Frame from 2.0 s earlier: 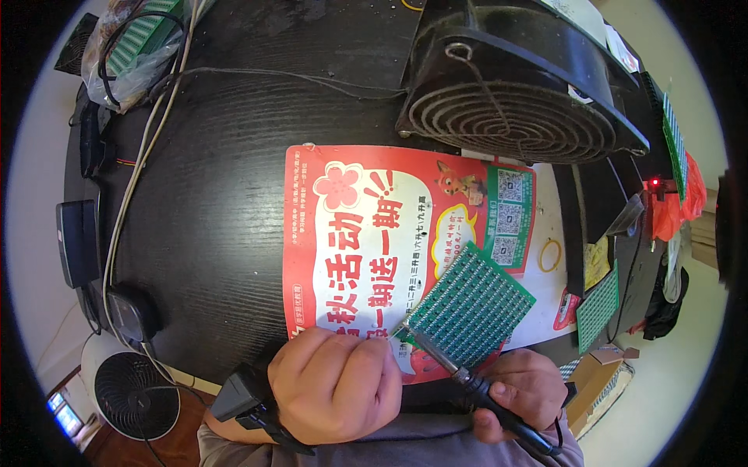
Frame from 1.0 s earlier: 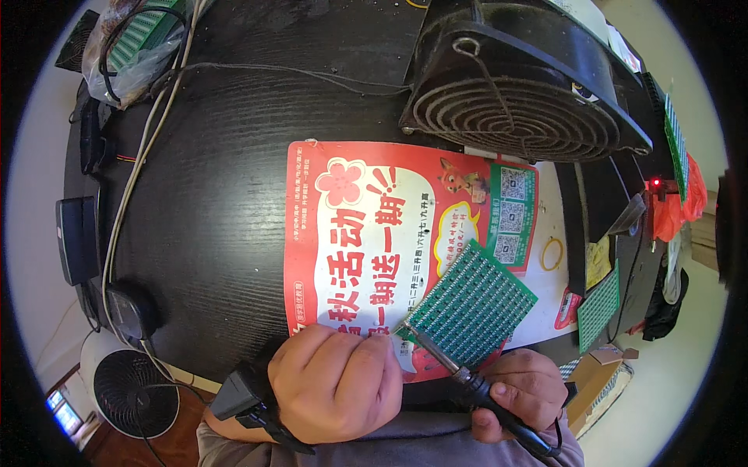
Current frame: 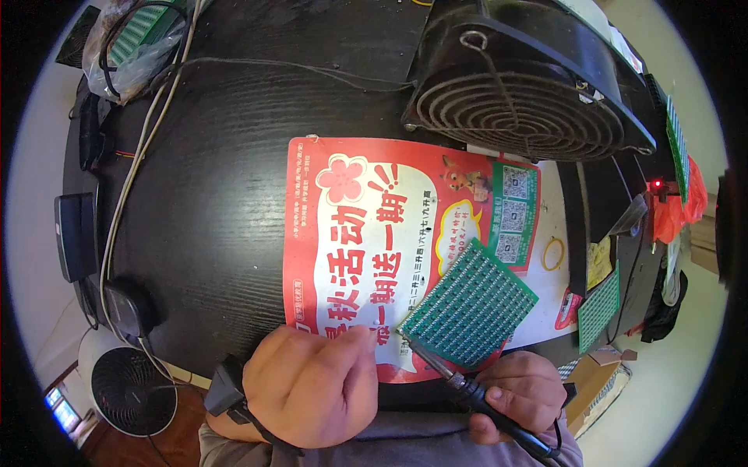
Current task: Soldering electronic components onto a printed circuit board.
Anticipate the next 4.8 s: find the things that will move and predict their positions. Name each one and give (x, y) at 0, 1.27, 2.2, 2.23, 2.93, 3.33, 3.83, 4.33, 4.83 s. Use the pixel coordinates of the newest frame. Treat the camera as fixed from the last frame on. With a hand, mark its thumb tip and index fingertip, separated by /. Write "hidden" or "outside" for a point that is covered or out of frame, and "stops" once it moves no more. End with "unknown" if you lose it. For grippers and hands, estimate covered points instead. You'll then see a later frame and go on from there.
black-handled soldering iron: (475, 395) (485, 396) (480, 390) (481, 392) (484, 395) (490, 385) stops
left hand: (357, 339)/(361, 335) (361, 347)/(374, 333) (357, 346)/(372, 337) (357, 346)/(372, 338) (356, 346)/(371, 338) (360, 344)/(373, 333) stops
right hand: (466, 416)/(498, 394) (473, 411)/(501, 392) (474, 411)/(502, 390) (475, 411)/(503, 391) (479, 419)/(509, 395) (482, 405)/(515, 385) (479, 406)/(510, 386) (493, 422)/(519, 390) (484, 400)/(516, 384)

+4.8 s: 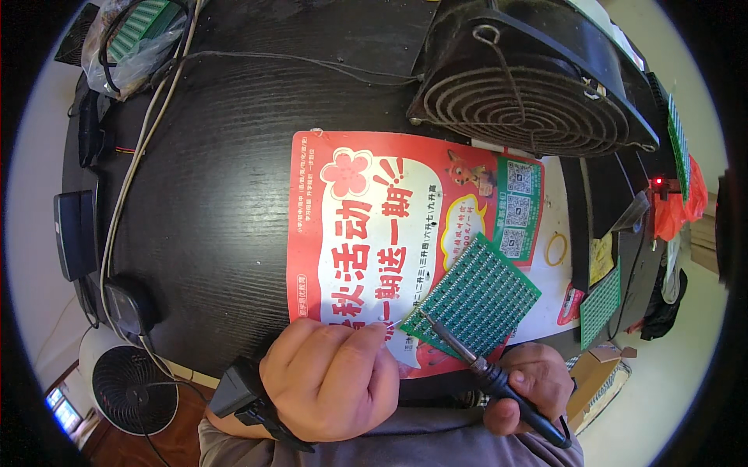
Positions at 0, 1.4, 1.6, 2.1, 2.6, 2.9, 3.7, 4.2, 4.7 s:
black-handled soldering iron: (492, 378) (501, 379) (502, 380) (646, 323) hidden (656, 382) (527, 297) (708, 193) (635, 334)
green circuit board: (473, 301) (473, 301) (473, 301) (473, 301) (473, 301) (473, 301) (469, 301) (679, 154) (674, 148)
thin silver solder wire: (400, 321) (400, 321) (400, 321) (370, 303) (323, 273) (283, 244) (347, 250) (350, 221) (348, 241)
left hand: (367, 341)/(378, 325) (368, 339)/(377, 324) (367, 339)/(376, 325) (344, 351)/(352, 348) unknown
right hand: (487, 396)/(518, 379) (494, 406)/(529, 381) (492, 411)/(532, 379) (612, 351)/(648, 331) unknown

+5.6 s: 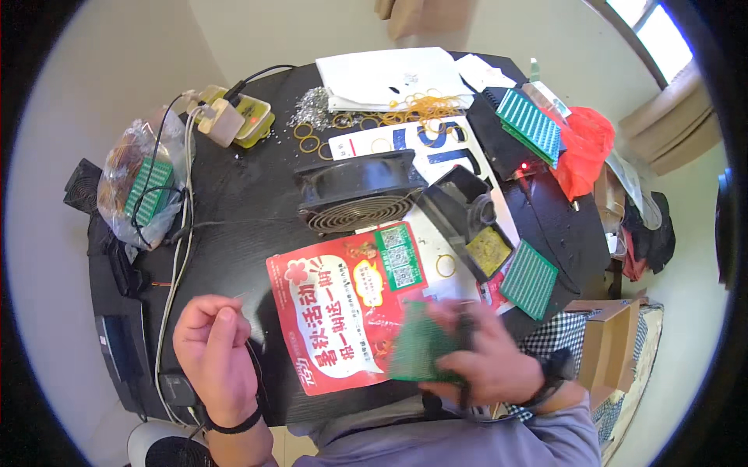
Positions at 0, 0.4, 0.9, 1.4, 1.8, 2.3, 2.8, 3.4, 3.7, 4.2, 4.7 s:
black-handled soldering iron: (465, 339) (472, 325) (483, 346) (468, 346) (467, 348) (463, 353) stops
green circuit board: (425, 343) (364, 327) stops
thin silver solder wire: (242, 300) (339, 327) (381, 339) (387, 333) (391, 332) (393, 333) (392, 326) (389, 345) (392, 336) stops
left hand: (230, 309)/(237, 300) (309, 342)/(306, 329) (362, 350)/(362, 347) (366, 356)/(364, 348) (367, 355)/(367, 348) (367, 357)/(371, 347) (368, 347)/(369, 337) (355, 365)/(358, 356) (359, 359)/(362, 349) stops
right hand: (435, 382)/(447, 353) (440, 395)/(450, 336) (478, 374)/(494, 334) (459, 367)/(475, 333) (453, 369)/(470, 335) (453, 368)/(466, 341) (452, 365)/(464, 338) (453, 365)/(465, 339) (454, 364)/(466, 336) (455, 365)/(467, 337) (454, 370)/(463, 343)

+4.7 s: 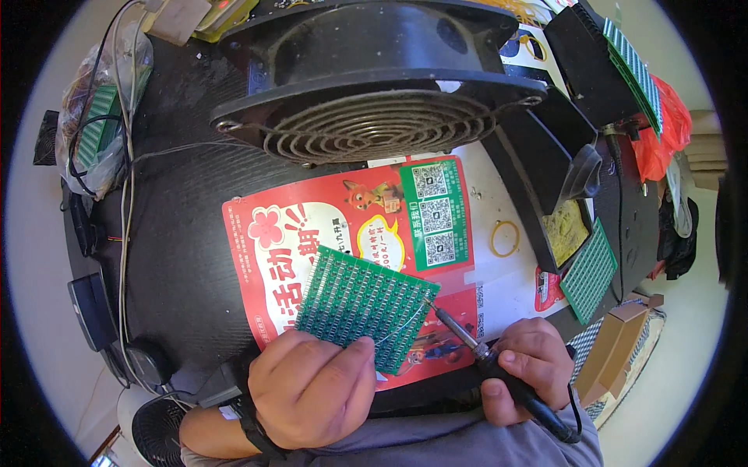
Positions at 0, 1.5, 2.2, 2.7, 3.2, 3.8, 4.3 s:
thin silver solder wire: (406, 323) (380, 377) (404, 333) (404, 337) stops
left hand: (361, 354)/(364, 341) (346, 388)/(348, 382) (365, 375)/(367, 368) (368, 374)/(371, 369) (366, 372)/(370, 364) (368, 372)/(373, 362) (374, 373)/(378, 363)
right hand: (480, 382)/(503, 357) (490, 388)/(524, 353) (478, 382)/(509, 347) (477, 383)/(504, 356) (477, 385)/(499, 359) stops

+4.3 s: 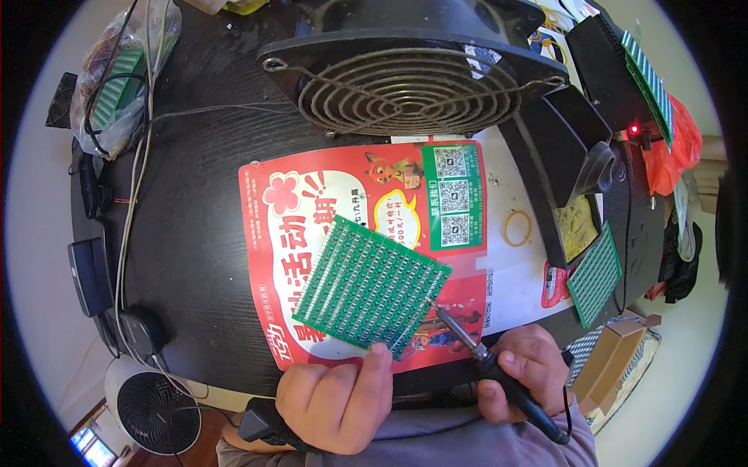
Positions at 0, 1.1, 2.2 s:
black-handled soldering iron: (493, 367) (495, 368) (633, 302)
left hand: (375, 358)/(381, 347) (372, 356)/(381, 341) (310, 375)/(317, 374)
right hand: (476, 380)/(503, 356) (480, 385)/(510, 353) (596, 305)/(638, 294)

